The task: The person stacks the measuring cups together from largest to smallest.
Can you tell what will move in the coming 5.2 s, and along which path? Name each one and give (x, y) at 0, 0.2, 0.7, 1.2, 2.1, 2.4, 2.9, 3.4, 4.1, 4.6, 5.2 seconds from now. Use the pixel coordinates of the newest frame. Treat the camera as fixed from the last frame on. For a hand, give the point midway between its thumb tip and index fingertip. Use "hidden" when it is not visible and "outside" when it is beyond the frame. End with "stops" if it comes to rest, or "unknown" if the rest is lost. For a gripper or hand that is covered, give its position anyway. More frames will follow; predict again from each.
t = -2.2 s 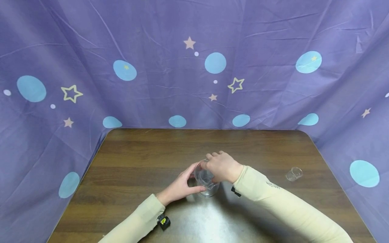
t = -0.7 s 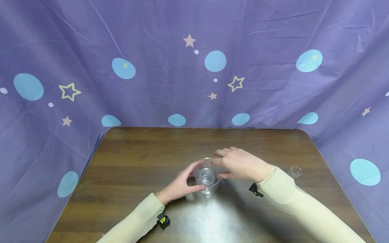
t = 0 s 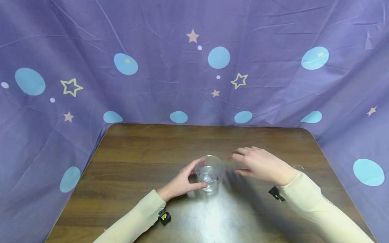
smallest clear measuring cup: (298, 169) (298, 169) (298, 169) (298, 169) (298, 169) (298, 169) (296, 172) (296, 172) (295, 174) (289, 174) (285, 172)
right hand: (230, 167) (237, 166) (255, 166) (275, 168) (296, 172) (295, 172) (296, 173) (296, 173) (295, 173) (290, 173) (285, 172)

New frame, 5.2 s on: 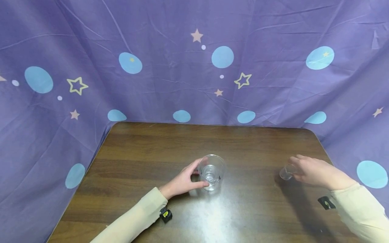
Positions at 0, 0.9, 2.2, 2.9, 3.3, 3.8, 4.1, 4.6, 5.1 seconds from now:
smallest clear measuring cup: (287, 172) (275, 166) (259, 165) (245, 165) (236, 165) (228, 164) (223, 165) (217, 167) (213, 169)
right hand: (287, 172) (275, 166) (259, 164) (243, 163) (235, 162) (228, 163) (223, 163) (216, 162) (210, 167)

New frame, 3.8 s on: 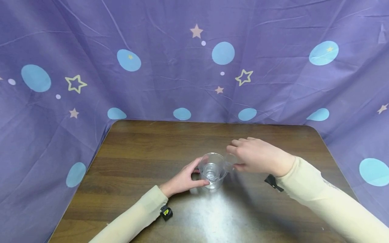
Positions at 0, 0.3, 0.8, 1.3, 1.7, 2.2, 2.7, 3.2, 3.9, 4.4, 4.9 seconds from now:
smallest clear measuring cup: (229, 163) (224, 163) (218, 166) (214, 168) (213, 169) (211, 172) stops
right hand: (229, 161) (224, 161) (217, 161) (210, 165) (208, 168) (209, 169) (209, 169) (209, 169) (208, 168) (208, 165) (224, 161)

